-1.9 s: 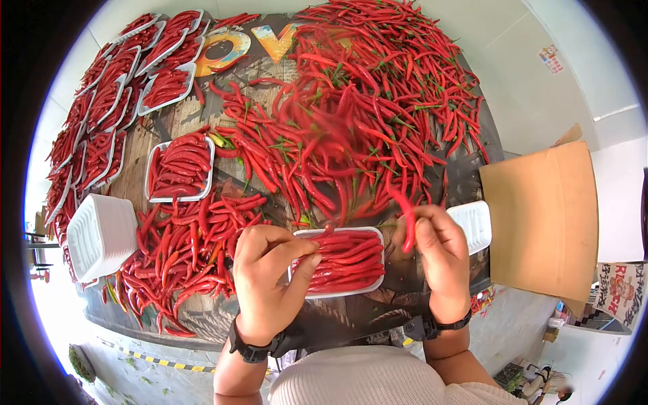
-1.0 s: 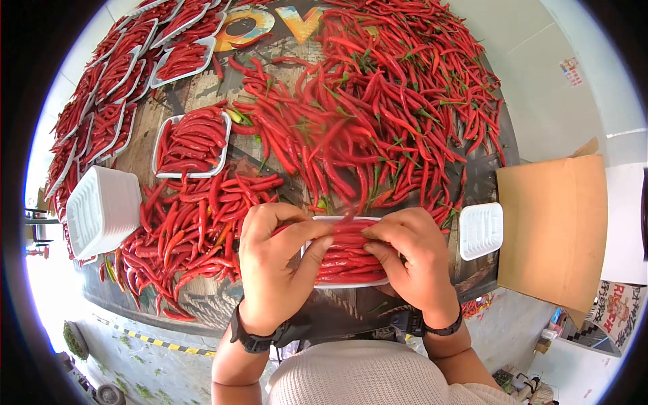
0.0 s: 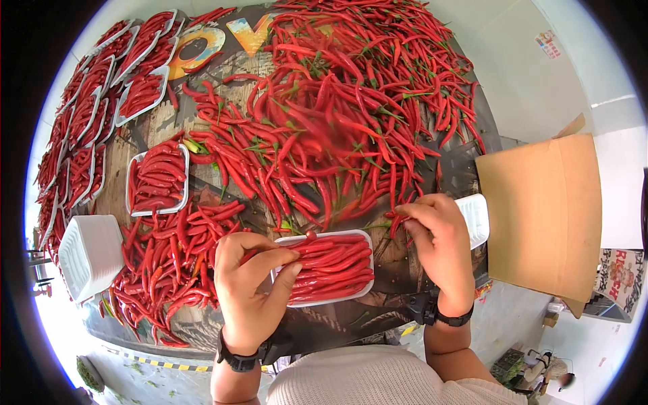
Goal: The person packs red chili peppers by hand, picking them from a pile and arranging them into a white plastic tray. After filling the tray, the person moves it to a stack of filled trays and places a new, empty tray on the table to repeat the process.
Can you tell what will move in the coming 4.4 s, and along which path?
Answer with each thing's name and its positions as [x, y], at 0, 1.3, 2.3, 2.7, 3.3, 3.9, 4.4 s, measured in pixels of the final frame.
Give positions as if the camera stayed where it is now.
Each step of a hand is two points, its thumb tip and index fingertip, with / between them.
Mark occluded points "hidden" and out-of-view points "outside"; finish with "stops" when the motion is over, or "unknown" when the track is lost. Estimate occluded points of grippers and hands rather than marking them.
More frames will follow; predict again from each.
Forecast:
long red chili pepper: [397, 216] [326, 291] [322, 287] [325, 283] [316, 273] [316, 271] [321, 269]
left hand: [295, 268]/[289, 256] [315, 300]/[308, 284] [305, 295]/[299, 281] [309, 293]/[305, 277] [307, 291]/[300, 263] [304, 282]/[300, 264] [304, 280]/[299, 263]
right hand: [413, 221]/[408, 209] [346, 298]/[359, 277] [423, 314]/[426, 302] [375, 330]/[379, 318] [341, 273]/[340, 261] [332, 268]/[335, 258] [348, 255]/[353, 245]

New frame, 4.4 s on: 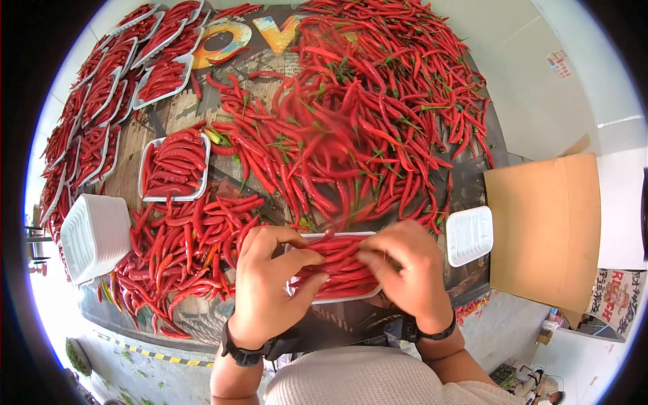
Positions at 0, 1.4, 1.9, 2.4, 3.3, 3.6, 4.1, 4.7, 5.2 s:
slender red chili pepper: [349, 253] [617, 292] hidden hidden hidden hidden hidden hidden hidden
small orange-red chili pepper: hidden hidden hidden [381, 210] [334, 269] [339, 275] [337, 280] [339, 286] [233, 241]
left hand: [319, 277]/[317, 260] [313, 273]/[309, 265] [310, 266]/[305, 258] [318, 273]/[314, 257] [325, 276]/[322, 263] [330, 284]/[326, 272] [329, 288]/[322, 278] [325, 287]/[320, 280] [232, 251]/[225, 251]
right hand: [364, 254]/[370, 244] [605, 308]/[609, 307] [426, 237]/[424, 224] [392, 218]/[385, 203] [343, 269]/[351, 256] [352, 275]/[358, 265] [353, 272]/[353, 265] [395, 269]/[393, 270] [565, 362]/[551, 368]

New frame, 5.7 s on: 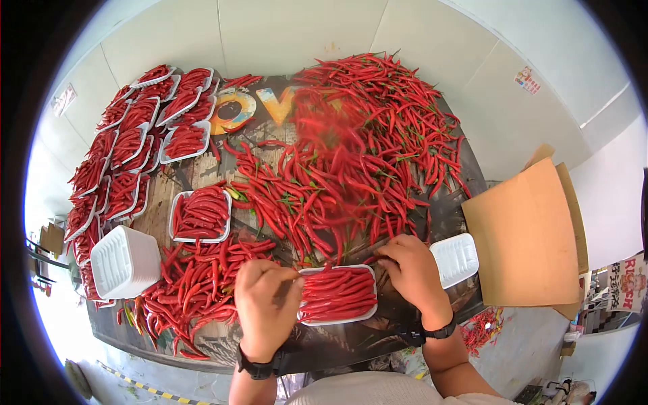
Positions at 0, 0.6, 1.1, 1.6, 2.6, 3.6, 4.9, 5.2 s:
thin orange-red chili pepper: [375, 259] [347, 263] [291, 269] [242, 276] hidden hidden hidden hidden
pointed red chili pepper: hidden hidden hidden hidden [385, 239] [366, 247] [161, 271] [161, 271]
long red chili pepper: hidden hidden hidden hidden hidden hidden [352, 232] [333, 268]
left hand: [294, 283]/[288, 278] [319, 291]/[307, 277] [286, 281]/[279, 272] [251, 275]/[241, 262] [307, 289]/[300, 277] [323, 297]/[319, 283] [268, 304]/[280, 295] [325, 300]/[298, 276]
right hand: [383, 262]/[382, 254] [373, 267]/[377, 257] [380, 263]/[381, 252] [397, 257]/[396, 252] [396, 237]/[390, 232] [375, 251]/[376, 241] [372, 243]/[376, 237] [360, 268]/[364, 263]

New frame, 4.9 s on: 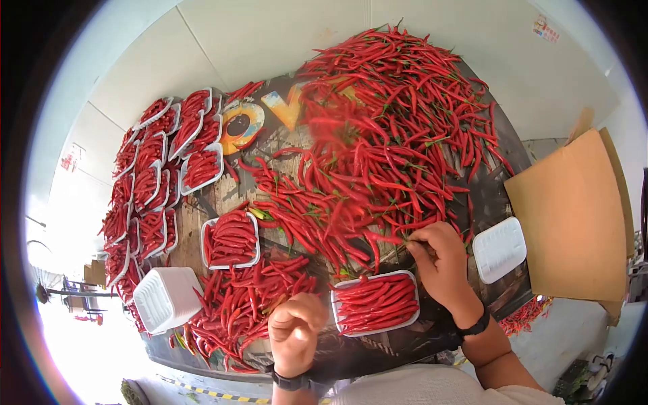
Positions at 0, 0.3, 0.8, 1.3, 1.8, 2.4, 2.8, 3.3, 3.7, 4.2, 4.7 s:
long red chili pepper: [385, 239] [365, 285] [363, 297] [372, 304] [374, 314] [459, 304] hidden hidden hidden hidden hidden
plump red chili pepper: hidden hidden hidden hidden hidden hidden [454, 263] [436, 264] [442, 261] [368, 310] [367, 312]
left hand: [296, 337]/[311, 322] [359, 319]/[330, 297] [355, 312]/[338, 299] [360, 315]/[348, 303] [361, 322]/[351, 311] [380, 348]/[360, 322] [374, 340]/[357, 321] [353, 322]/[339, 310] [348, 313]/[335, 304] [365, 326]/[353, 308] [364, 321]/[351, 307]
right hand: [407, 248]/[411, 242] [395, 282]/[399, 275] [386, 292]/[390, 286] [389, 302]/[397, 293] [545, 355]/[527, 361] [479, 322]/[487, 308] [620, 230]/[626, 223] [436, 272]/[434, 256] [458, 266]/[468, 256] [400, 308]/[404, 292] [399, 306]/[402, 296]

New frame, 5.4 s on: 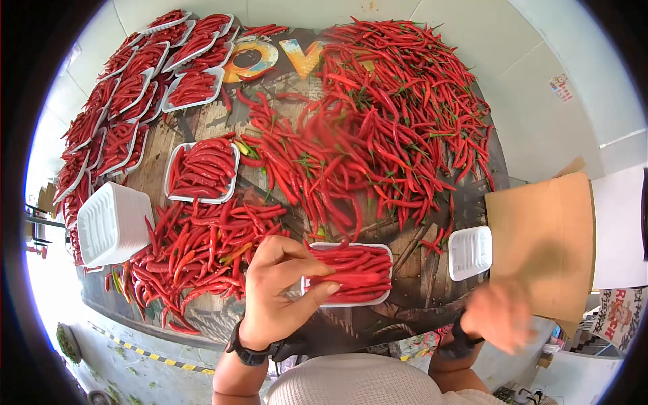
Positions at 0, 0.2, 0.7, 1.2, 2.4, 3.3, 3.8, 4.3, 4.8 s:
wavy red chili pepper: hidden hidden hidden hidden hidden [355, 325] [348, 336] [337, 278] [342, 271]
left hand: [333, 289]/[326, 272] [340, 299]/[337, 283] [338, 302]/[339, 279] [335, 295]/[332, 278] [336, 296]/[332, 280] [335, 295]/[330, 278] [314, 264]/[305, 254] [304, 258]/[297, 248] [327, 276]/[324, 264]
right hand: [533, 326]/[514, 343] [514, 344]/[488, 351] [363, 293]/[368, 279] [367, 288]/[367, 276] [363, 289]/[369, 275] [367, 294]/[376, 281] [360, 341]/[364, 332] [359, 279]/[359, 267] [361, 274]/[363, 262]

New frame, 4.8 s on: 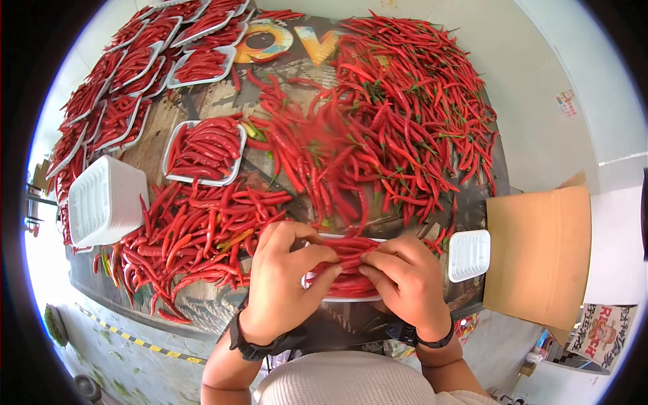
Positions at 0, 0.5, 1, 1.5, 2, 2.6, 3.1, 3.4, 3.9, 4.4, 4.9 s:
short red chili pepper: [432, 246] [433, 245] [436, 243] [331, 288] [331, 293] [330, 295] [328, 293] [327, 294] [341, 298] [328, 287] [330, 270]
small red chili pepper: hidden [443, 236] [449, 238] [425, 257] [390, 284] [390, 288] [404, 295] [412, 298] [425, 304] [425, 287] [394, 294]
left hand: [331, 269]/[330, 256] [329, 265]/[324, 254] [331, 268]/[328, 257] [347, 301]/[348, 283] [345, 304]/[346, 290] [346, 308]/[347, 294] [345, 307]/[347, 295] [346, 305]/[347, 293] [349, 308]/[353, 298] [343, 294]/[339, 285] [332, 273]/[327, 265]
right hand: [366, 269]/[370, 256] [444, 255]/[447, 242] [429, 254]/[436, 244] [351, 302]/[348, 287] [397, 282]/[371, 274] [363, 296]/[369, 290] [553, 353]/[515, 377] [561, 351]/[535, 362] [388, 320]/[393, 299] [391, 289]/[394, 278] [367, 286]/[374, 275]

